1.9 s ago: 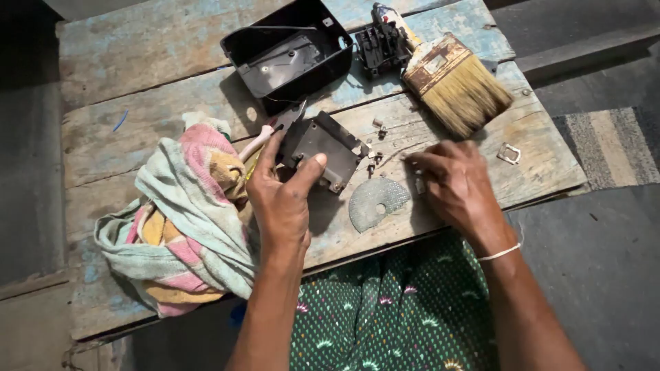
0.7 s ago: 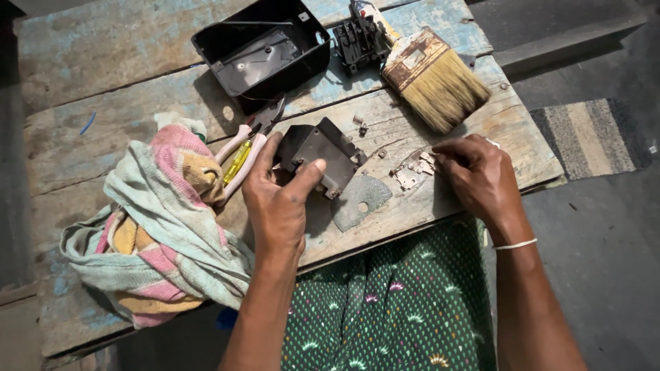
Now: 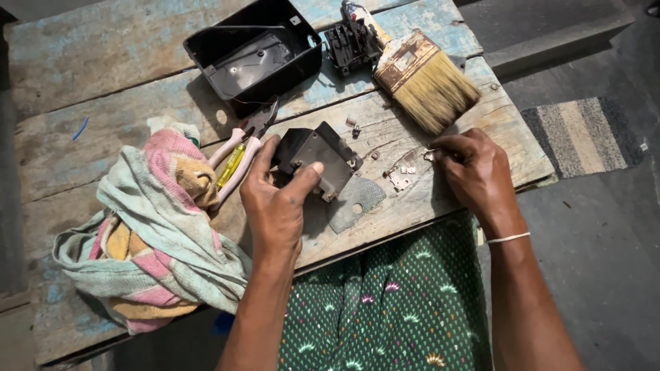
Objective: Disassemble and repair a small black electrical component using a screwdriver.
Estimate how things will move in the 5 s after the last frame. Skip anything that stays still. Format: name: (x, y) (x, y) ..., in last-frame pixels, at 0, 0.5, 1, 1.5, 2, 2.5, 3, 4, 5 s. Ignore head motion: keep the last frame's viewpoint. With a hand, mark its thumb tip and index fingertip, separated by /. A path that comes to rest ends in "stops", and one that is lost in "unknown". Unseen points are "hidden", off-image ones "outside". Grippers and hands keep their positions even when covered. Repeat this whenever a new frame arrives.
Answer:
black electrical contactor body: (318, 161) (320, 160) (323, 162) (338, 144) (334, 137) (334, 140) (283, 127) (229, 121) (271, 128)
broken grey abrasive disc: (355, 202) (355, 202) (355, 202) (355, 202) (355, 202) (355, 202) (355, 202) (357, 216) (347, 220)
left hand: (317, 168)/(281, 134) (320, 168)/(285, 134) (326, 170)/(289, 135) (353, 162)/(309, 117) (348, 154)/(301, 111) (345, 163)/(297, 109) (296, 146)/(238, 103) (242, 132)/(169, 100) (270, 136)/(229, 104)
right hand: (437, 155)/(439, 144) (453, 166)/(436, 151) (448, 162)/(437, 148) (437, 151)/(439, 152) (473, 142)/(464, 134) (512, 132)/(506, 124) (417, 176)/(410, 165) (378, 206)/(386, 195) (314, 211)/(297, 192)

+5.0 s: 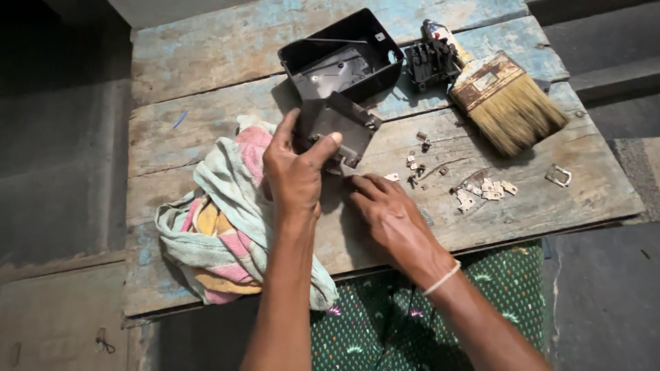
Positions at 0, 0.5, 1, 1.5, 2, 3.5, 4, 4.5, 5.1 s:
black electrical contactor body: (338, 130) (347, 131) (342, 128) (348, 134) (353, 138) (367, 147) (374, 146) (372, 148) (395, 158)
left hand: (337, 137)/(305, 107) (343, 140)/(314, 114) (337, 136)/(310, 110) (346, 142)/(313, 116) (352, 147)/(318, 118) (367, 154)/(335, 123) (373, 155)/(342, 123) (376, 157)/(341, 124) (404, 175)/(365, 129)
right hand: (366, 211)/(353, 191) (425, 189)/(424, 180) (440, 203)/(426, 197) (469, 187)/(458, 177) (435, 197)/(429, 186) (492, 186)/(479, 185) (478, 185)/(461, 170) (502, 189)/(494, 184) (468, 207)/(466, 197)

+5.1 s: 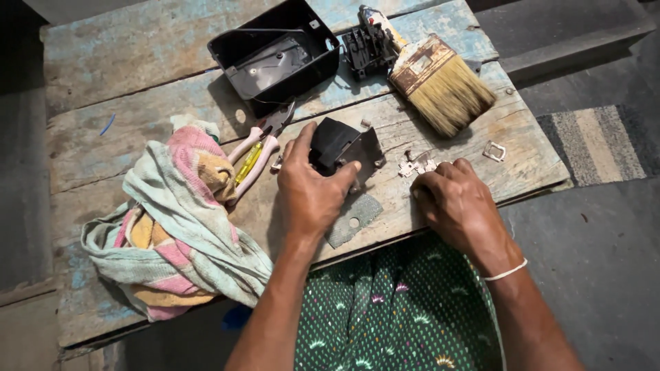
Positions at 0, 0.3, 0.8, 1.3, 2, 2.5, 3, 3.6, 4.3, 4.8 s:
black electrical contactor body: (344, 151) (367, 164) (379, 176) stops
small metal contact piece: hidden hidden (422, 155) (381, 149) (404, 162) (387, 158) (380, 159) hidden hidden hidden
left hand: (355, 169)/(312, 124) (365, 168)/(334, 135) (368, 166)/(359, 154) (371, 172)/(360, 160) (374, 174)/(354, 151) (371, 176)/(351, 152) (374, 175)/(351, 152) (377, 177)/(353, 153) (384, 180)/(355, 153) (382, 178)/(356, 153)
right hand: (422, 195)/(420, 185) (421, 192)/(422, 183) (426, 156)/(430, 162) (390, 154)/(389, 143) (409, 161)/(399, 148) (391, 162)/(388, 150) (384, 164)/(381, 152) (384, 153)/(383, 139) (393, 150)/(390, 140) (393, 156)/(390, 145)

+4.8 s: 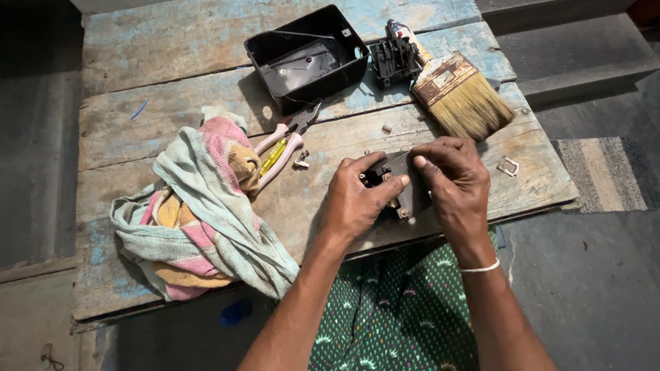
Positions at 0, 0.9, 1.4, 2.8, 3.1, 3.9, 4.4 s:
black electrical contactor body: (398, 182) (395, 163) (389, 161) (402, 164) stops
small metal contact piece: hidden (425, 158) (414, 166) (422, 174) (423, 173) (420, 175) (419, 176)
left hand: (407, 181)/(380, 157) (411, 185)/(382, 139) (404, 188)/(383, 138) (408, 191)/(387, 130) (407, 192)/(388, 131) (406, 193)/(383, 131) (409, 192)/(374, 123)
right hand: (418, 162)/(416, 151) (425, 166)/(430, 160) (426, 166)/(418, 171) (436, 168)/(432, 178) (432, 167)/(422, 184) (430, 170)/(418, 190) (430, 172)/(424, 179)

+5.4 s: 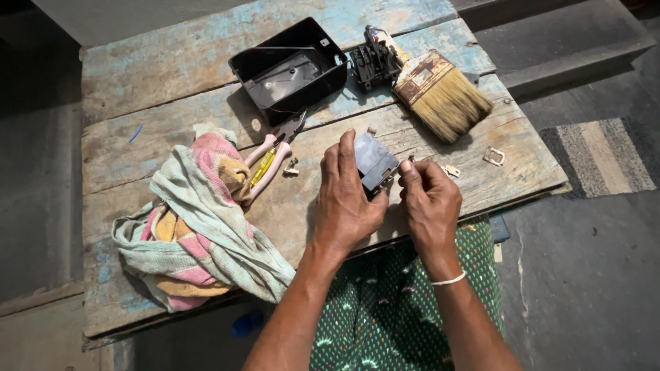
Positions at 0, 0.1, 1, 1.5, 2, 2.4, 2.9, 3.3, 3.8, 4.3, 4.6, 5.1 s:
left hand: (384, 191)/(345, 129) (383, 189)/(344, 129) (385, 191)/(348, 129) (382, 188)/(352, 134) (381, 188)/(352, 134) (381, 190)/(354, 135) (396, 181)/(350, 137) (393, 174)/(356, 135) (388, 176)/(349, 131) stops
right hand: (406, 162)/(403, 177) (405, 162)/(401, 178) (404, 168)/(401, 177) (405, 167)/(398, 178) (399, 169)/(400, 173) (407, 163)/(397, 181) (401, 169)/(398, 175) (399, 169)/(395, 174) (397, 169)/(390, 179) (390, 170)/(394, 176) (397, 165)/(400, 173) (393, 167)/(399, 170)

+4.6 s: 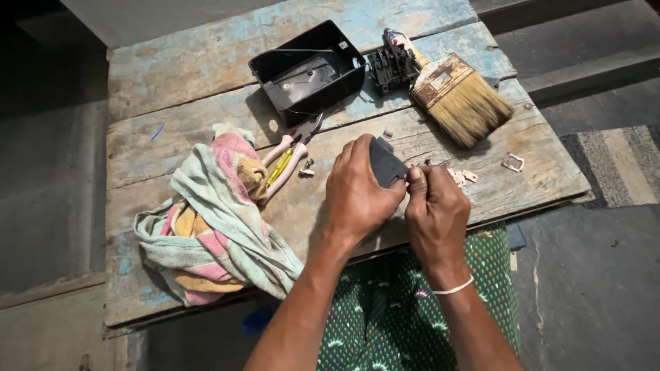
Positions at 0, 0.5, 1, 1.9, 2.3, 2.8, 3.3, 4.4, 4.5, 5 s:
black electrical contactor body: (386, 163) (382, 162) (375, 163) (361, 165) (357, 160) (291, 137) (347, 158) (349, 149) stops
pastel striped towel: (217, 218) (217, 218) (217, 218) (217, 218) (217, 218) (217, 218) (217, 218) (230, 230) stops
green-handled screwdriver: hidden hidden hidden hidden hidden hidden hidden (228, 173) (228, 173) (239, 160)
left hand: (402, 179)/(364, 132) (401, 179)/(366, 136) (396, 178)/(370, 149) (380, 178)/(349, 142) (372, 173)/(339, 133) (280, 131)/(264, 111) (361, 163)/(325, 130) (221, 173)/(218, 150) (196, 166)/(202, 151) (230, 177)/(233, 157)
right hand: (414, 168)/(417, 177) (411, 170)/(416, 173) (404, 168)/(410, 177) (390, 165)/(397, 180) (390, 155)/(398, 175) (398, 182)/(402, 184) (389, 172)/(389, 149) (277, 174)/(274, 156) (269, 166)/(267, 152) (240, 166)/(251, 127)

